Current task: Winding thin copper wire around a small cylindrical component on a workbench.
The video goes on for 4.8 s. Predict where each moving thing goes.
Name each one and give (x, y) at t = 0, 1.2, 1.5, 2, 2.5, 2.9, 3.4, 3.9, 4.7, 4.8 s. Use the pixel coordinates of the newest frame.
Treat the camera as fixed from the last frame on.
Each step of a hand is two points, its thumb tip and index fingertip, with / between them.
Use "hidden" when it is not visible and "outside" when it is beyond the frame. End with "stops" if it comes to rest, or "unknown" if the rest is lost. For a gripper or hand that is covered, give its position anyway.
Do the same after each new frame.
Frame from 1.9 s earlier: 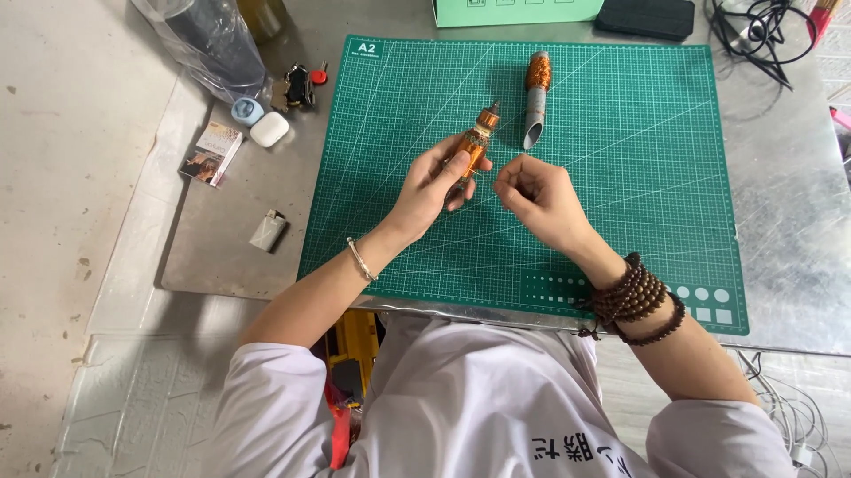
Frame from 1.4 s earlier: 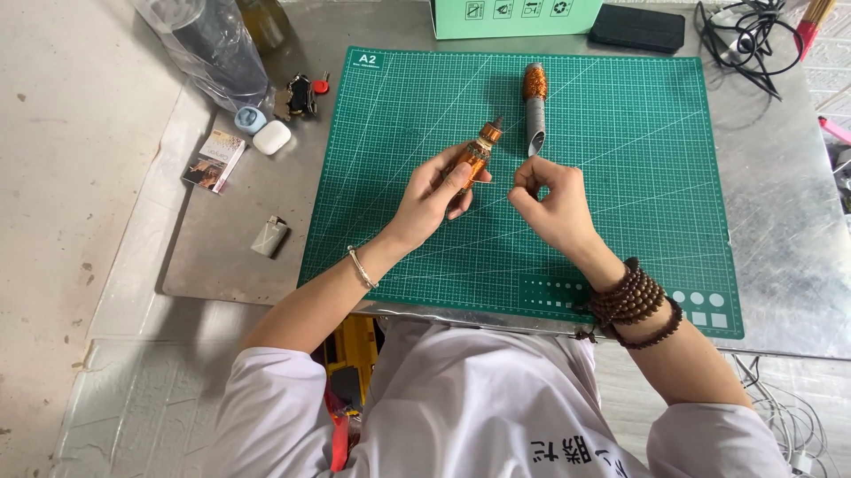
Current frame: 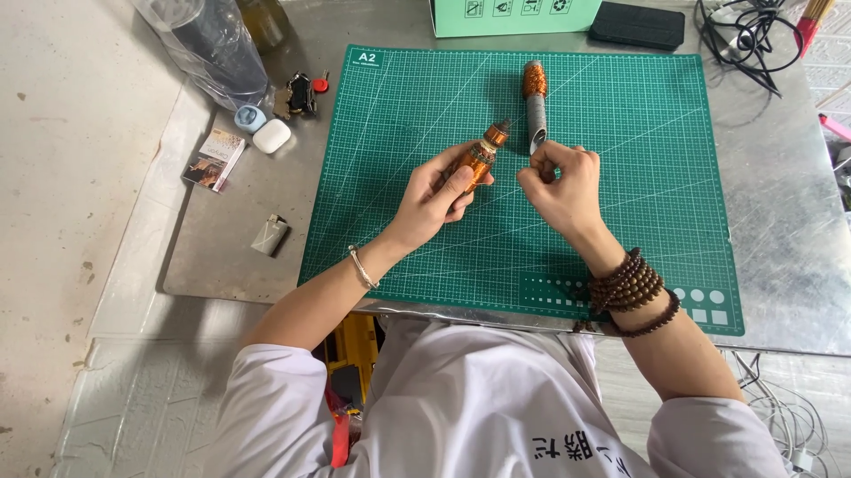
right hand: (533, 172)/(531, 182) (490, 196)/(481, 178) (487, 190)/(481, 191) (490, 183)/(484, 196) (486, 185)/(480, 194) (490, 182)/(483, 193) (492, 178)/(485, 189) (488, 181)/(484, 195) stops

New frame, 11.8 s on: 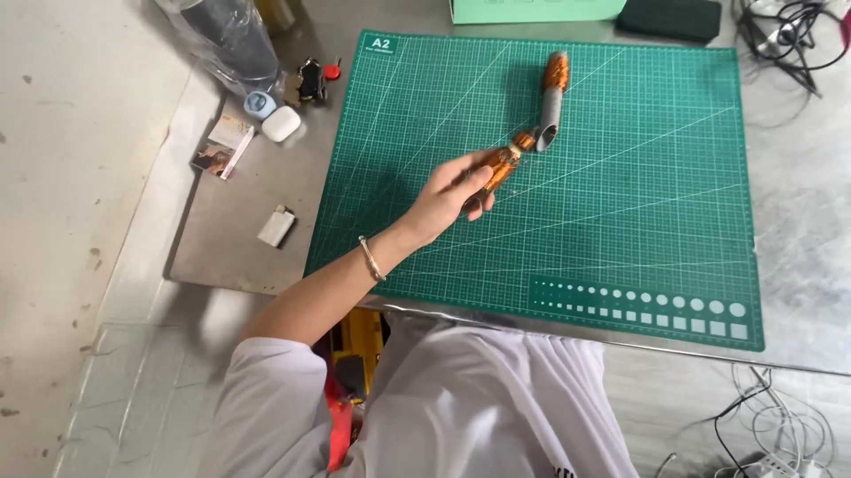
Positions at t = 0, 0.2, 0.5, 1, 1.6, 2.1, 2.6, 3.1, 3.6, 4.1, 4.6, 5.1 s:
copper-wound motor armature: (501, 167) (500, 164) (492, 158) (481, 151) (478, 149) (482, 150) (484, 154) (483, 154) (488, 155) (495, 161) (488, 157) (477, 149)
left hand: (488, 171)/(501, 157) (488, 168)/(502, 154) (482, 163)/(498, 144) (473, 159)/(483, 135) (470, 158)/(481, 136) (473, 158)/(484, 135) (472, 158)/(491, 136) (471, 160)/(485, 139) (473, 164)/(486, 142) (482, 170)/(496, 146) (475, 162)/(493, 138) (462, 155)/(484, 129)

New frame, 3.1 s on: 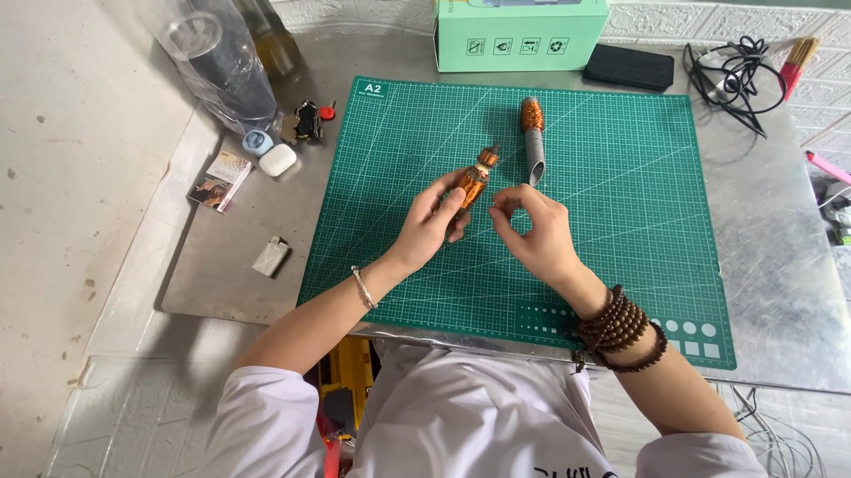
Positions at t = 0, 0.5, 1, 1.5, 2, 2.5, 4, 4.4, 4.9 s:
copper-wound motor armature: (472, 187) (476, 189) (483, 194) (477, 190) (467, 184) (439, 164) (393, 143) (381, 135) (447, 169)
left hand: (462, 193)/(474, 174) (463, 196)/(475, 177) (471, 203)/(484, 180) (465, 195)/(481, 173) (454, 189)/(473, 165) (422, 169)/(446, 146) (375, 143)/(401, 122) (363, 137)/(389, 117) (435, 179)/(451, 156)
right hand: (495, 211)/(494, 200) (495, 216)/(498, 212) (507, 213)/(508, 212) (524, 202)/(524, 202) (544, 192)/(545, 191) (565, 181)/(567, 181) (561, 178)/(558, 176) (564, 178)/(559, 173) (511, 202)/(507, 165)

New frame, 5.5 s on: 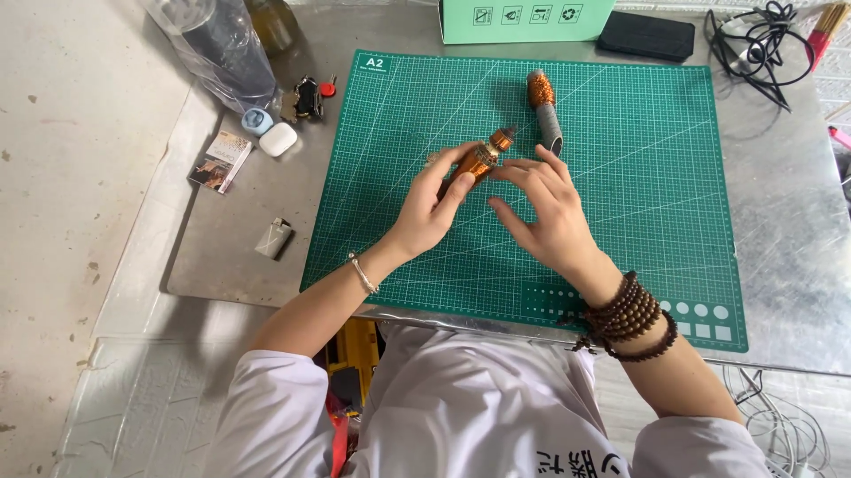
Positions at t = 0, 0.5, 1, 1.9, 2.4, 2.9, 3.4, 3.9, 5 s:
copper-wound motor armature: (479, 165) (483, 171) (484, 172) (482, 176) (486, 175) (482, 171) (489, 176) stops
left hand: (468, 175)/(480, 144) (472, 178)/(483, 147) (467, 180)/(489, 155) (471, 192)/(492, 164) (476, 184)/(497, 163) (474, 176)/(495, 160) (474, 175)/(494, 156) (480, 183)/(500, 156) (485, 190)/(495, 160)
right hand: (490, 198)/(492, 173) (486, 202)/(484, 203) (493, 191)/(489, 196) (490, 196)/(485, 202) (489, 194)/(486, 201) (493, 194)/(494, 193) (492, 191)/(493, 194) (493, 195)/(493, 200) (485, 193)/(486, 199)

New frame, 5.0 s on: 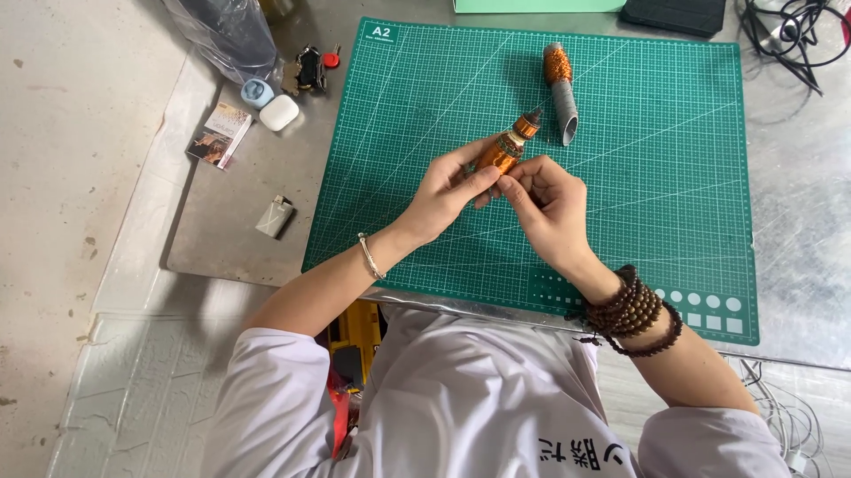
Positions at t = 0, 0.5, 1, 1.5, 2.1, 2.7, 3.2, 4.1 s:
left hand: (496, 171)/(508, 139) (489, 166)/(505, 135) (490, 172)/(510, 138) (488, 157)/(506, 130) (480, 149)/(510, 131) (485, 150)/(511, 141) (501, 165)/(513, 144) (466, 138)/(488, 114)

